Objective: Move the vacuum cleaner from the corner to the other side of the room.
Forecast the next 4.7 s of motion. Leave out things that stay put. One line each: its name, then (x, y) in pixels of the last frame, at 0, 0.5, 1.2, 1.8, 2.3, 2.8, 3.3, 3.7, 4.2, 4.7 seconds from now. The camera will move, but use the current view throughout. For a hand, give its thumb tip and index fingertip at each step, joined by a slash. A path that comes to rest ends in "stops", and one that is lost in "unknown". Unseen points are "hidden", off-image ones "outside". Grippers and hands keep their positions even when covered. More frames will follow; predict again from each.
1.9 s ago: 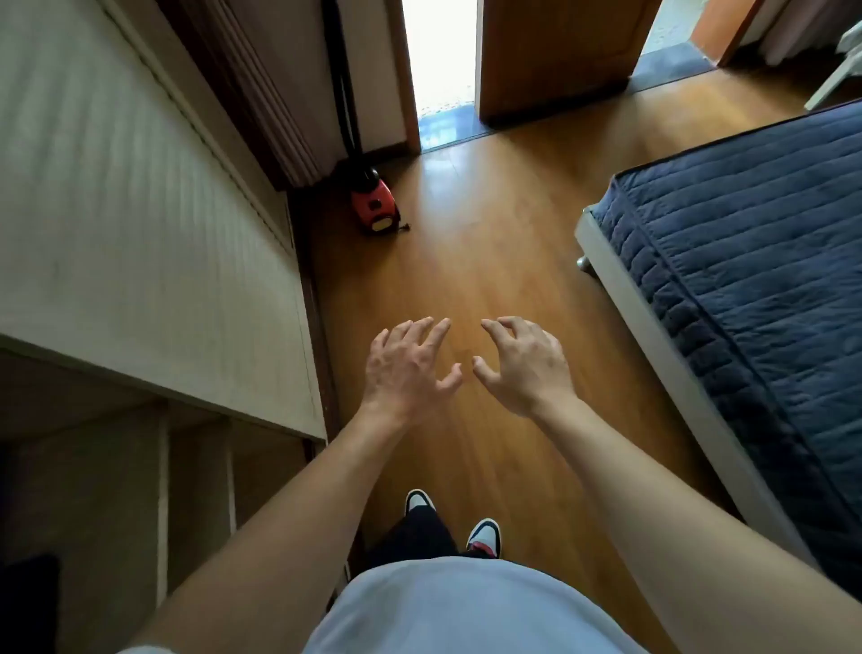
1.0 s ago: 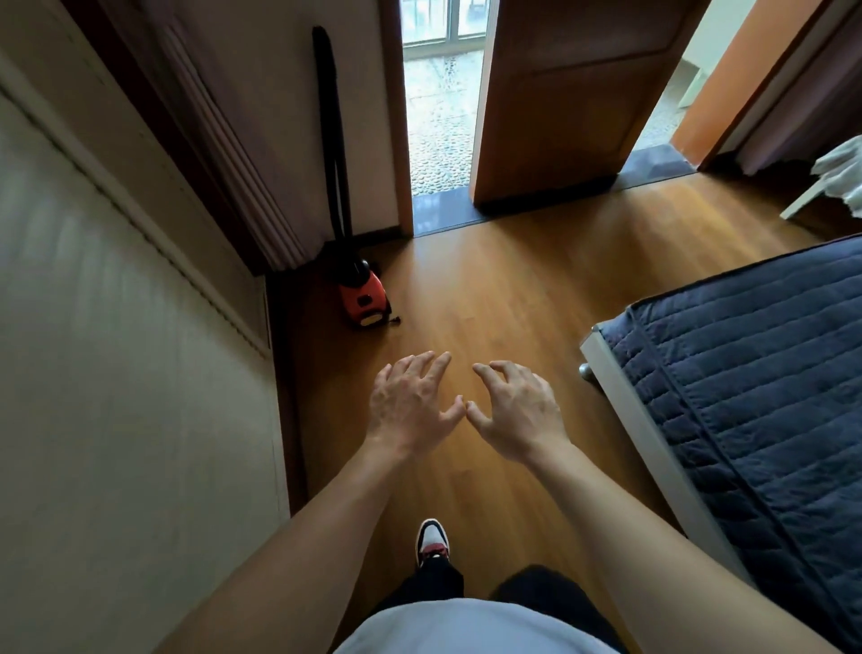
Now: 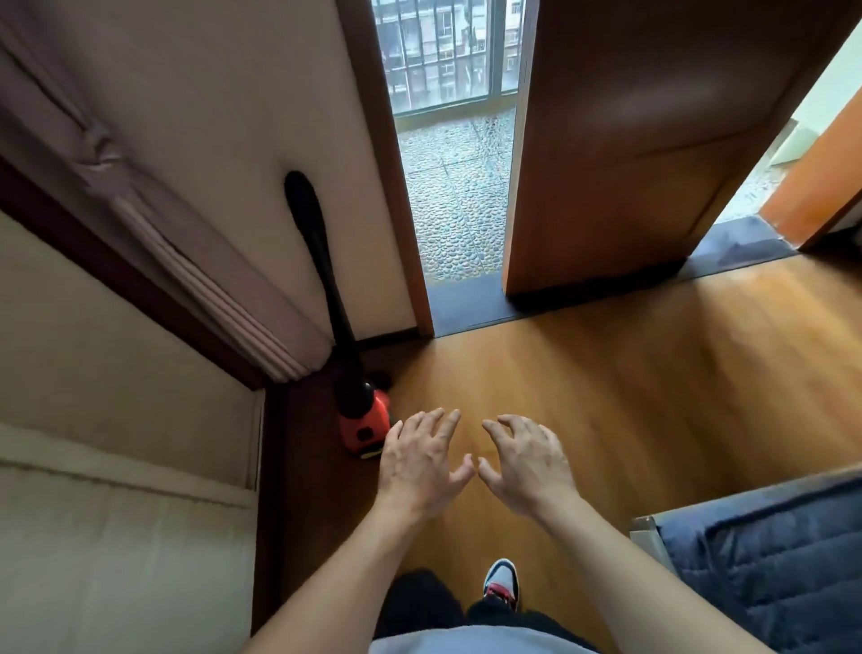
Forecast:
left hand: (473, 450)/(456, 403) (444, 340)/(427, 316) (349, 281)/(327, 282) (353, 286)/(329, 305) (356, 315)/(334, 330) (353, 361)/(337, 370) (353, 383)/(340, 384) (351, 383)/(343, 388) (351, 383)/(348, 388) (355, 380)/(353, 387)
right hand: (474, 455)/(484, 417) (451, 344)/(455, 320) (370, 272)/(362, 260) (376, 274)/(362, 269) (379, 290)/(368, 284) (364, 327)/(354, 318) (353, 340)/(347, 330) (344, 341)/(339, 337) (337, 345)/(339, 343) (338, 346)/(343, 346)

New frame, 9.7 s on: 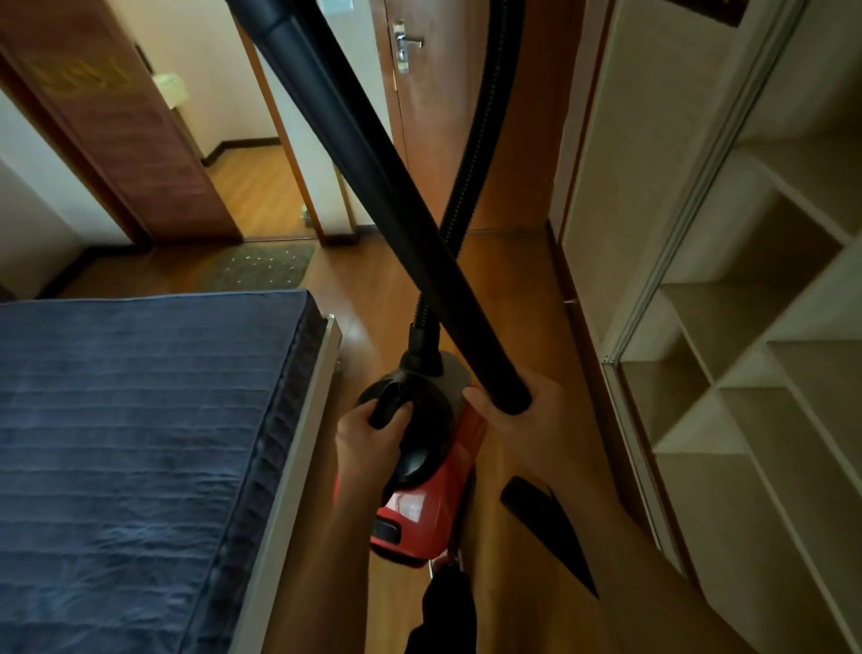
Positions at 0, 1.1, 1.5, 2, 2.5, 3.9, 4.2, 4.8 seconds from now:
red and black vacuum cleaner: (418, 469) (412, 183) (414, 147) (384, 131) (337, 109) (224, 108) (173, 117) (105, 134)
black power cord with plug: (411, 573) (410, 220) (399, 184) (389, 150) (343, 125) (247, 114) (198, 123) (129, 132)
left hand: (406, 406)/(404, 421) (407, 171)/(406, 175) (403, 141)/(404, 144) (374, 128)/(375, 132) (330, 96)/(331, 111) (202, 109)/(208, 114) (156, 116)/(156, 120) (88, 132)/(91, 136)
right hand: (468, 397)/(494, 413) (437, 136)/(448, 139) (432, 106)/(441, 107) (392, 88)/(401, 95) (343, 84)/(348, 80) (210, 90)/(218, 85) (158, 99)/(163, 91) (92, 114)/(99, 109)

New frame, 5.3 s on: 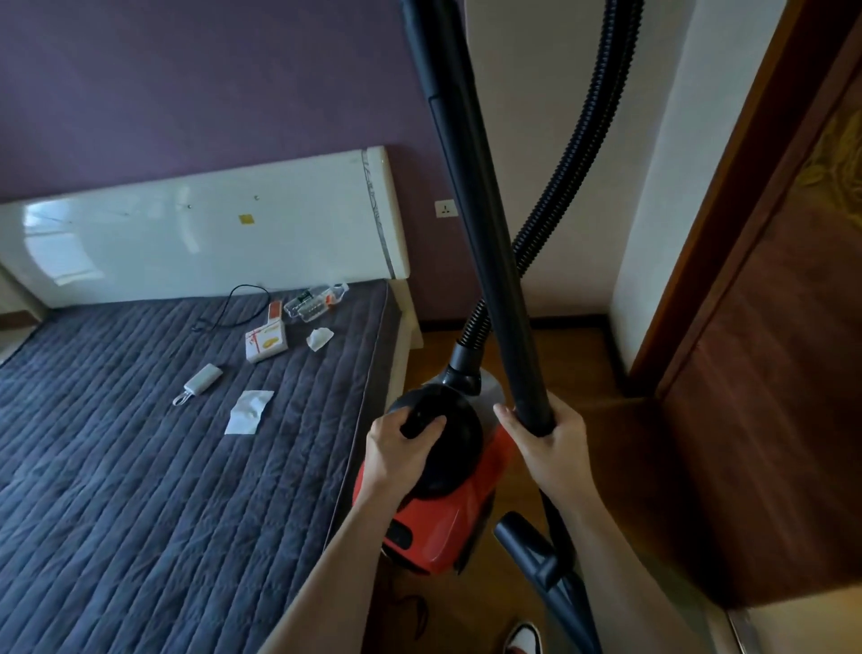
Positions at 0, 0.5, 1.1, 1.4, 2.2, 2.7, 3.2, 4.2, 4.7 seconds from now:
red and black vacuum cleaner: (434, 483) (454, 376) (449, 267) (455, 245) (476, 249) (495, 283) (520, 327) (528, 342) (531, 341)
black power cord with plug: (415, 611) (445, 400) (426, 255) (437, 242) (460, 216) (480, 255) (500, 320) (440, 364) (440, 364)
left hand: (441, 419)/(435, 434) (460, 301)/(458, 302) (455, 206)/(450, 205) (458, 185)/(451, 186) (485, 197)/(481, 194) (509, 240)/(506, 238) (531, 298)/(528, 296) (538, 315)/(535, 315) (544, 316)/(542, 315)
right hand: (498, 412)/(511, 424) (504, 303)/(512, 302) (482, 204)/(489, 205) (486, 178)/(493, 180) (520, 179)/(528, 182) (541, 223)/(547, 220) (558, 276)/(562, 277) (570, 284)/(576, 291) (582, 283)/(584, 285)

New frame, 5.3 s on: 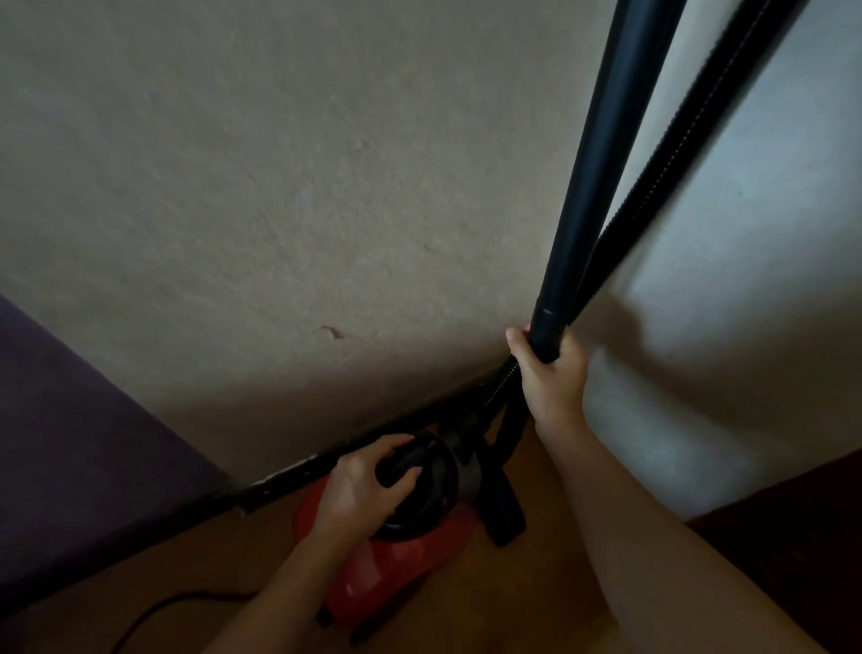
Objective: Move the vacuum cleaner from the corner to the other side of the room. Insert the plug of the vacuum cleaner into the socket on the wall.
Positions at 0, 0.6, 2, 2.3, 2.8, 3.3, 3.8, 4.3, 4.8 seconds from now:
red and black vacuum cleaner: (393, 526) (382, 539) (358, 542) stops
black power cord with plug: (175, 597) (175, 597) (175, 597) (175, 597) (175, 597) (175, 597) (136, 610) outside outside
left hand: (417, 468)/(416, 435) (402, 484)/(405, 451) (244, 588)/(238, 536) (223, 595)/(224, 555) (245, 555)/(241, 529) (281, 584)/(275, 565) (274, 600)/(264, 589) outside (278, 634)/(246, 559)
right hand: (511, 335)/(524, 339) (511, 342)/(523, 348) (441, 518)/(454, 469) (293, 579)/(298, 505) (304, 580)/(294, 517) (319, 565)/(321, 513) (313, 568)/(318, 515) (303, 572)/(304, 515) (296, 575)/(298, 512)

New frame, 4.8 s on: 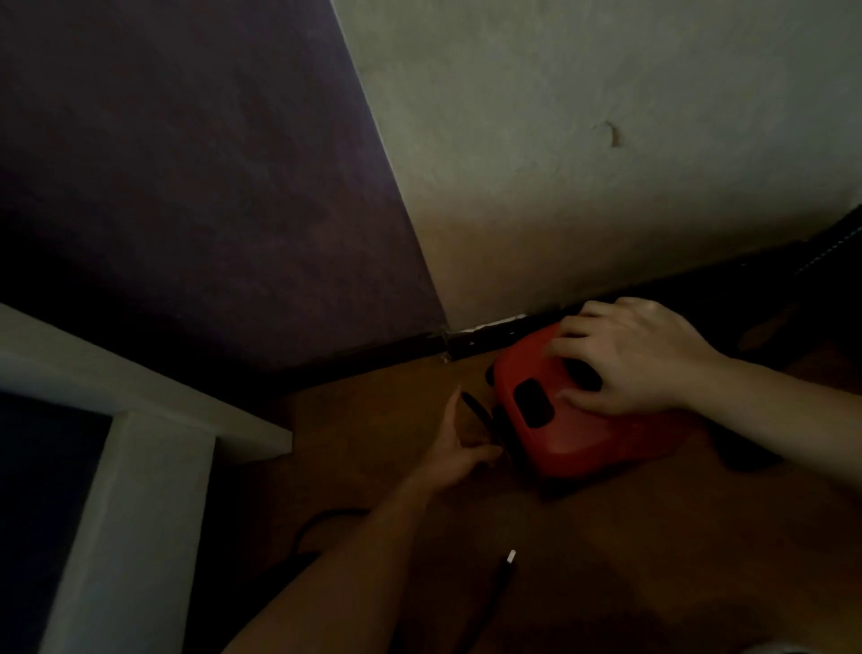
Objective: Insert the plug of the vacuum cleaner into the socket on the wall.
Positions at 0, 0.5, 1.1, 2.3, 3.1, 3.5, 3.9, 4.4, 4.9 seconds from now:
black power cord with plug: (357, 512) (359, 515) (449, 541) (396, 520) (435, 393) (459, 476) (464, 482) (453, 482) (452, 484)
left hand: (497, 459)/(467, 388) (497, 445)/(489, 429) (516, 485)/(504, 489) (517, 457)/(513, 457) (463, 445)/(473, 408) (499, 421)/(497, 405) (505, 422)/(497, 407) (482, 412)/(493, 408) (470, 443)/(471, 437)
right hand: (555, 394)/(537, 346) (551, 397)/(536, 348) (557, 393)/(544, 347) (552, 395)/(536, 344) (554, 390)/(550, 350) (556, 390)/(553, 351) (560, 393)/(558, 357) (583, 409)/(567, 359) (562, 403)/(548, 352)

